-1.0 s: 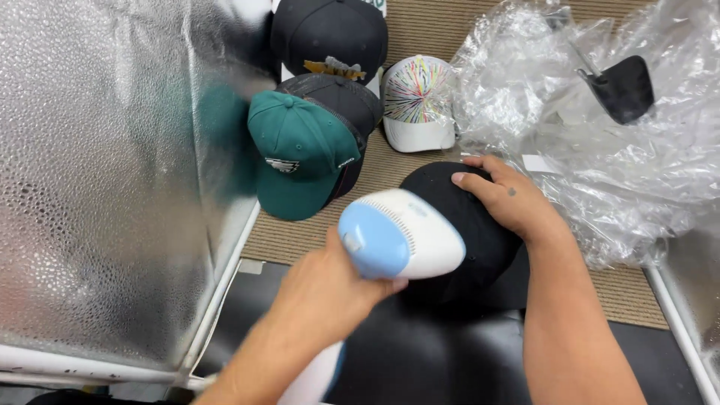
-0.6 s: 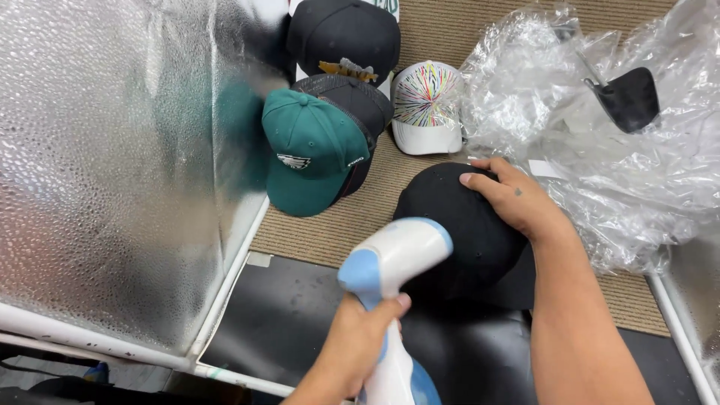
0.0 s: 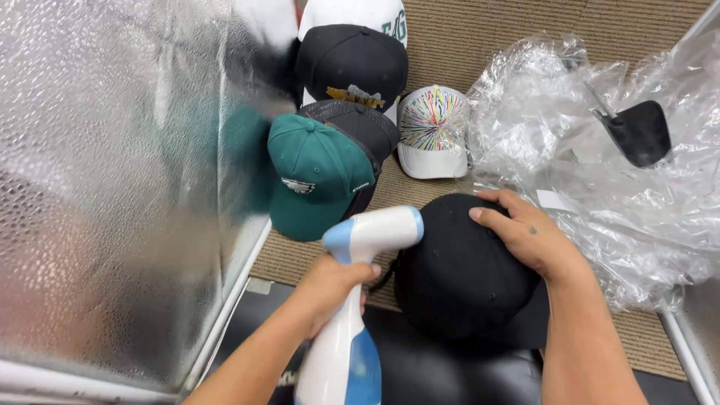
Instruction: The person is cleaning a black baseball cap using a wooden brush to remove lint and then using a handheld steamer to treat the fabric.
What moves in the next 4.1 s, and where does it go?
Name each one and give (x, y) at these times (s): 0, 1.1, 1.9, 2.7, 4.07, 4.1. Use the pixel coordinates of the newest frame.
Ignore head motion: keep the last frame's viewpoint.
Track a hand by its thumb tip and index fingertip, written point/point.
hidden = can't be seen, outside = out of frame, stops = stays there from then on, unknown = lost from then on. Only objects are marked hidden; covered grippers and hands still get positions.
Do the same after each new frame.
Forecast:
white and blue handheld steamer: (347, 304) (351, 281) (372, 371) (353, 334) (335, 334) (325, 330)
black baseball cap with small orange logo: (469, 270) (481, 280) (473, 272) stops
left hand: (377, 271)/(369, 276) (381, 295)/(344, 255) (410, 376)/(432, 344) (370, 334)/(400, 314) (360, 342)/(386, 310) (348, 337)/(374, 303)

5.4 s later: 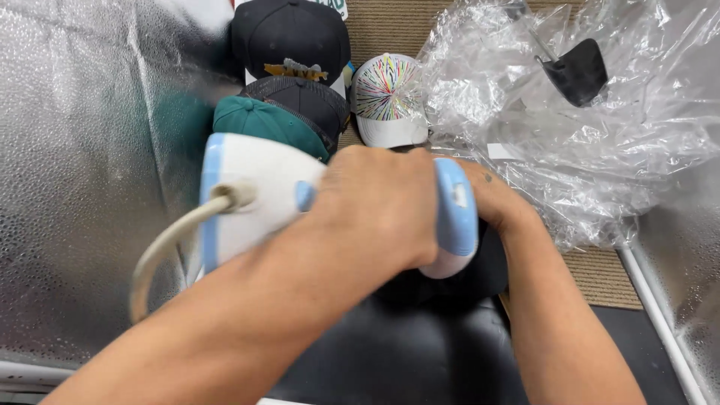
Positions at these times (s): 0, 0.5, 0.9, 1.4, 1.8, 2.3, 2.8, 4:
white and blue handheld steamer: (332, 208) (299, 216) (286, 259) (326, 301) (273, 203) (325, 132) (279, 187) (322, 250)
black baseball cap with small orange logo: (467, 270) (461, 248) (449, 235) (419, 221) (424, 232) (422, 236) (421, 233) (430, 252)
left hand: (419, 249)/(408, 202) (390, 244)/(387, 204) (378, 252)/(376, 219) (362, 313)/(376, 264) (303, 208)/(303, 156) (350, 162)/(353, 118) (309, 194)/(299, 137) (342, 238)/(313, 197)
right hand: (440, 164)/(419, 161) (435, 162)/(417, 158) (436, 162)/(417, 157) (435, 161)/(418, 157) (436, 151)/(415, 159) (453, 158)/(456, 179) (431, 164)/(451, 176) (477, 187)/(473, 171)

